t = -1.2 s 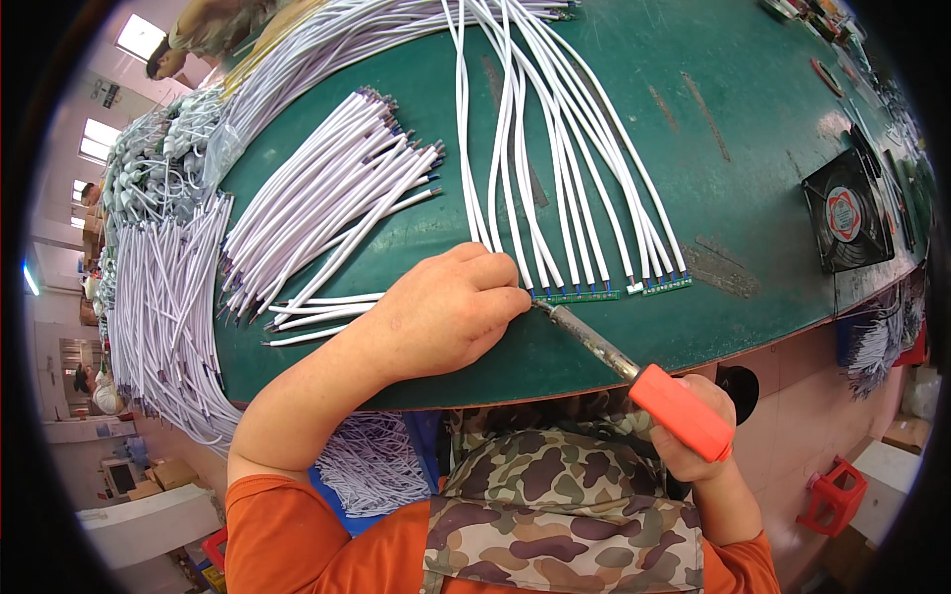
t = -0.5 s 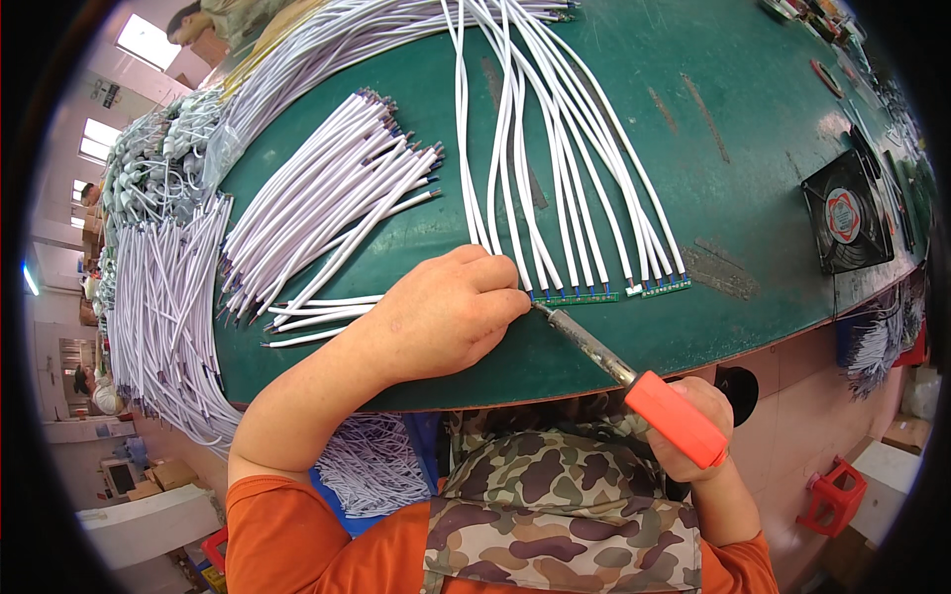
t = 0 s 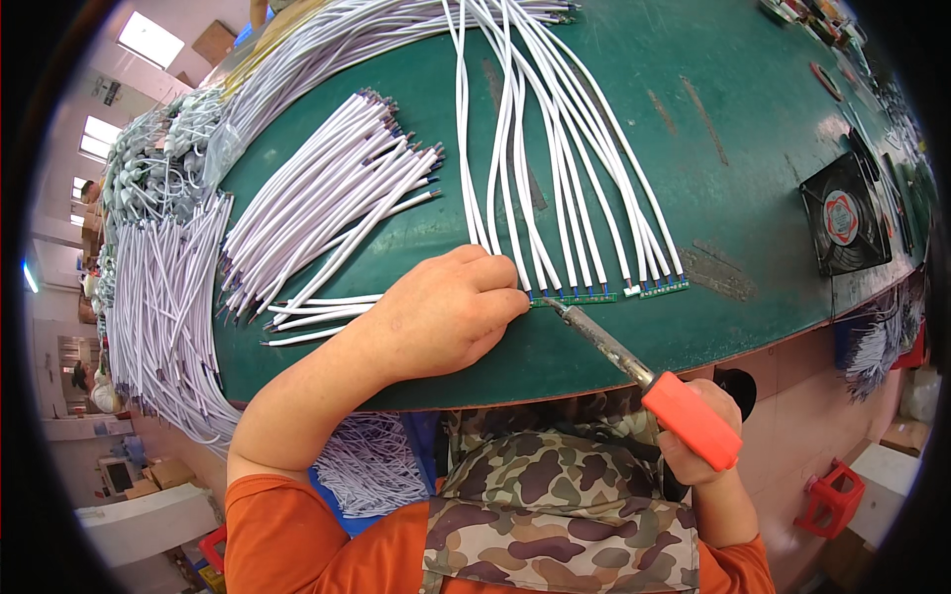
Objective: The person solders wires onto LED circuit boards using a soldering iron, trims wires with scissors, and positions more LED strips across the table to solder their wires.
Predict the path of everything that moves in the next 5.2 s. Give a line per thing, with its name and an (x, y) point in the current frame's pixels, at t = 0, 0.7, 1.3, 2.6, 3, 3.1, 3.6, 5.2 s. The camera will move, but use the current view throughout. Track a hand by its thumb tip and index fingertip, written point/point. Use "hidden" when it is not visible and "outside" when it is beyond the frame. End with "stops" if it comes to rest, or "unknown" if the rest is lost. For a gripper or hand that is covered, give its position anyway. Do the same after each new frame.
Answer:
soldering iron with orange handle: (664, 395) (650, 393) (646, 394) (647, 393) (645, 392) (652, 396) (663, 398) (684, 391)
left hand: (497, 320)/(519, 305) (497, 319)/(519, 304) (497, 320)/(518, 306) (497, 319)/(517, 306) (497, 319)/(518, 305) (496, 320)/(518, 305) (496, 319)/(517, 306) (287, 223)/(308, 201)
right hand: (660, 429)/(667, 407) (655, 422)/(668, 385) (653, 421)/(669, 384) (652, 421)/(671, 384) (651, 418)/(670, 381) (654, 424)/(674, 384) (658, 431)/(673, 396) (671, 429)/(697, 397)

